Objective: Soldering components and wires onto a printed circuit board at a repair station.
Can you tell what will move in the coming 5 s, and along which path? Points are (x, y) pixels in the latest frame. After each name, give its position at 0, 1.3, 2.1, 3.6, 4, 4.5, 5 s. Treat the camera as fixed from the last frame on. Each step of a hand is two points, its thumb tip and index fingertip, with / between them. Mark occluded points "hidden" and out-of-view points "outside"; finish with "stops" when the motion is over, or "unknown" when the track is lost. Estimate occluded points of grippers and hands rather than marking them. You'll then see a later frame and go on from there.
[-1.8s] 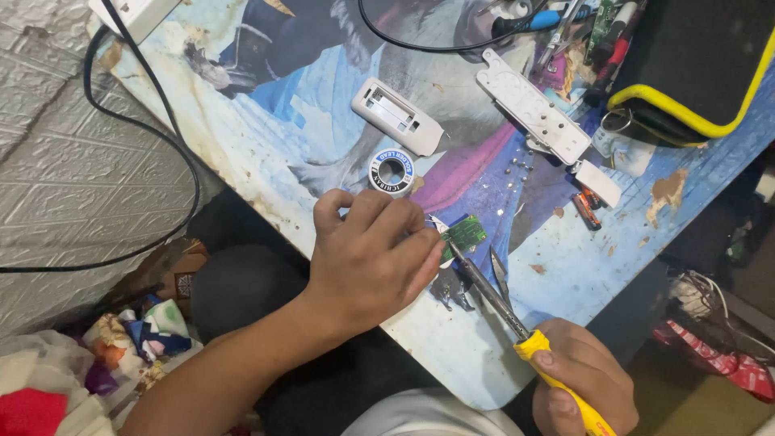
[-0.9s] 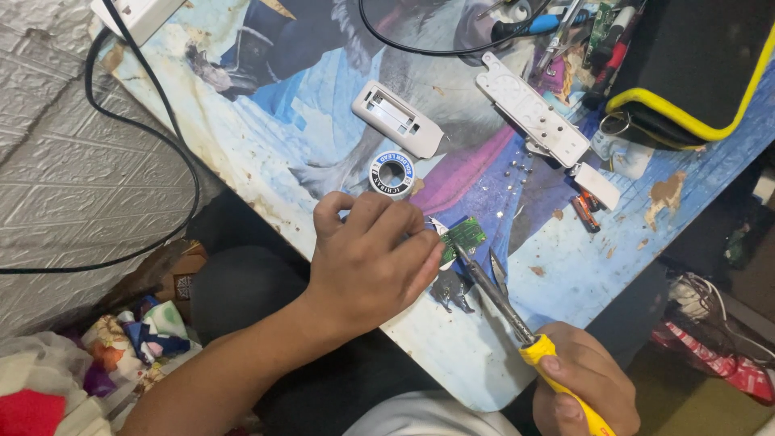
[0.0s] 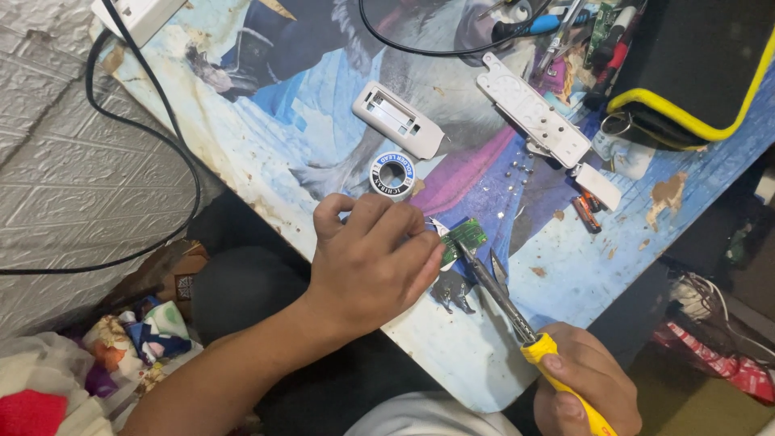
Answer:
yellow-handled soldering iron: (539, 350) (540, 349) (538, 351) (525, 250) (521, 250) (567, 332) (549, 368)
green circuit board: (455, 242) (455, 242) (456, 244) (453, 260) (453, 260) (456, 252) (457, 251)
left hand: (437, 235)/(419, 253) (437, 236)/(419, 253) (428, 226)/(411, 268) (458, 291)/(444, 295) (456, 298)/(449, 294) (437, 248)/(431, 263) (441, 247)/(437, 263)
right hand: (573, 389)/(549, 360) (572, 391)/(550, 360) (574, 394)/(549, 361) (486, 299)/(531, 297) (486, 300)/(519, 296) (562, 390)/(580, 345) (570, 414)/(562, 384)

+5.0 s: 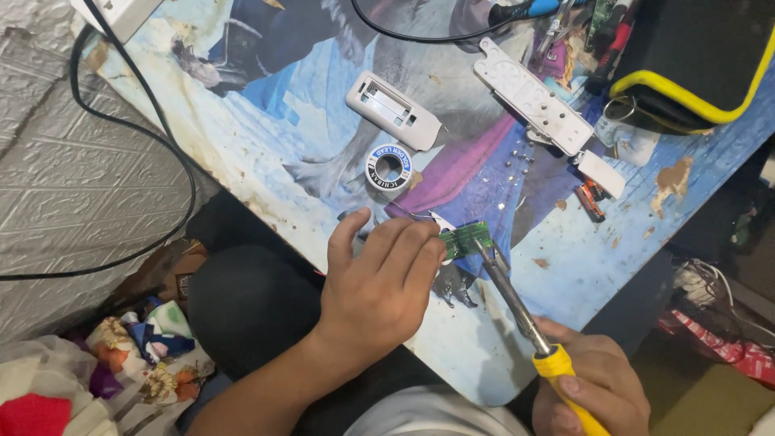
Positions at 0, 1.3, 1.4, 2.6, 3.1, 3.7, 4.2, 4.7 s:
yellow-handled soldering iron: (551, 360) (536, 352) stops
right hand: (574, 407)/(565, 376) (564, 382)/(543, 368) (563, 385)/(543, 366) (556, 383)/(539, 366) (550, 379)/(542, 365) (552, 378)/(543, 367) stops

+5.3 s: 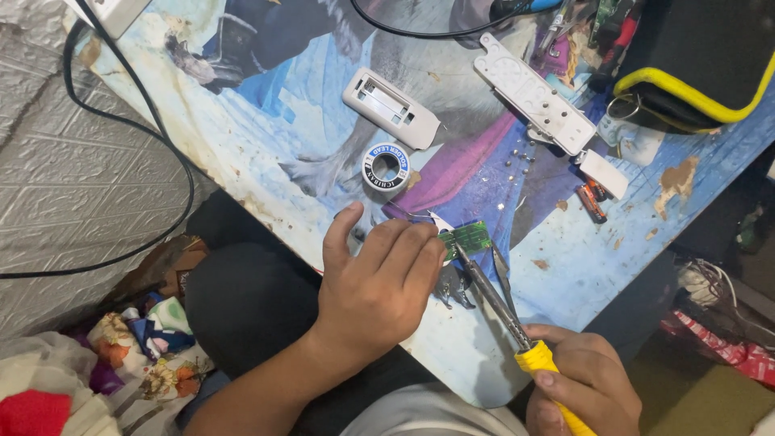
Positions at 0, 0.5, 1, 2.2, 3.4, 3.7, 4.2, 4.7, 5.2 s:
yellow-handled soldering iron: (533, 356) (533, 355) (532, 356) (533, 356) (546, 357) (566, 343) (340, 251) (229, 155) (217, 161)
left hand: (443, 241)/(435, 253) (443, 239)/(435, 254) (443, 238)/(434, 253) (442, 240)/(433, 254) (446, 250)/(433, 249) (419, 272)/(418, 263) (350, 283)/(346, 264) (243, 166)/(210, 176) (218, 193)/(192, 165)
right hand: (552, 385)/(538, 374) (552, 386)/(538, 371) (550, 380)/(538, 373) (549, 376)/(538, 370) (560, 407)/(555, 381) (557, 377)/(578, 361) (423, 347)/(416, 330) (482, 298)/(507, 265) (486, 299)/(506, 266)

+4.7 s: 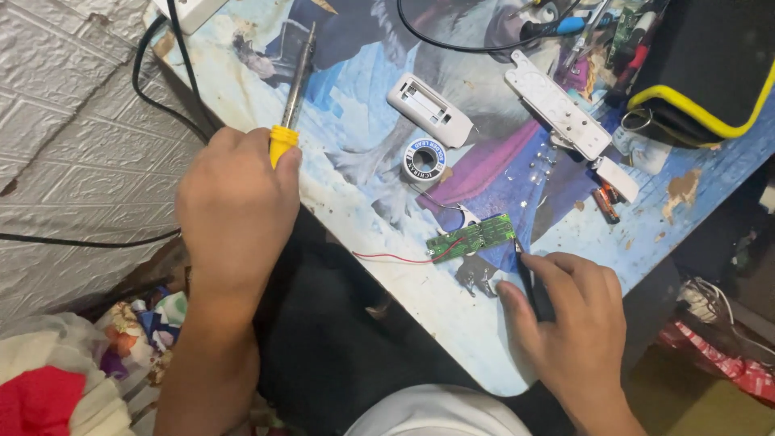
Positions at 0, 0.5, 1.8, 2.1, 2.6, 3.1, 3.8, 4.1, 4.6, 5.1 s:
yellow-handled soldering iron: (283, 140) (270, 146) stops
black tweezers: (527, 279) (531, 283) (538, 266) (525, 266) (518, 287) (511, 282) (511, 282) (511, 282) (509, 283) (519, 288)
left hand: (294, 152)/(265, 159) (267, 176)/(246, 150) (348, 224)/(331, 205) (472, 265)/(458, 222) (475, 259)/(457, 236) (476, 257)/(459, 240) stops
right hand: (503, 287)/(527, 257) (506, 289)/(526, 258) (549, 280)/(542, 257) (523, 279)/(523, 256) (502, 266)/(505, 268) (496, 261)/(500, 268) (494, 261)/(499, 272) (494, 261)/(497, 273) (494, 265)/(498, 272) (500, 274)/(503, 264)

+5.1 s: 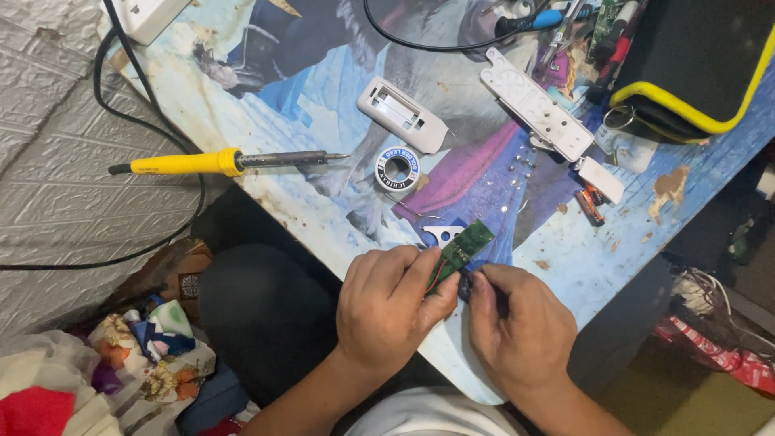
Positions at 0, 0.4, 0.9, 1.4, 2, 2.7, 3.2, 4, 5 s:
black tweezers: (498, 298) (524, 268) (526, 262) (500, 299) (493, 298) stops
left hand: (454, 273)/(436, 254) (456, 277)/(437, 255) (446, 267)/(431, 234) (452, 270)/(435, 242) (461, 269)/(440, 240) stops
right hand: (482, 281)/(485, 270) (506, 269)/(546, 235) (533, 281)/(531, 253) (488, 286)/(488, 277) (474, 278)/(479, 271) stops

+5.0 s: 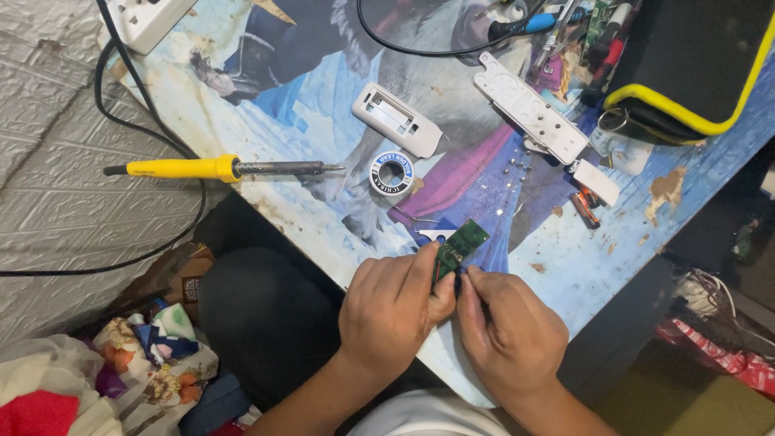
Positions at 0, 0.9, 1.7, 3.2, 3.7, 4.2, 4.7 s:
green circuit board: (454, 251) (451, 250) (437, 260) (448, 298) (452, 300) (436, 283) (425, 255)
black tweezers: (482, 304) (479, 302) (506, 290) (527, 291) (530, 293) (541, 277) (517, 239)
left hand: (455, 276)/(435, 247) (449, 270)/(435, 252) (437, 280)/(438, 258) (433, 309)/(450, 283) (435, 312)/(454, 283) (423, 292)/(439, 266) (413, 269)/(424, 238)
right hand: (466, 284)/(468, 278) (464, 282)/(465, 278) (492, 290)/(500, 272) (482, 328)/(513, 244) (477, 327)/(513, 240) (495, 315)/(536, 227) (525, 251)/(521, 225)

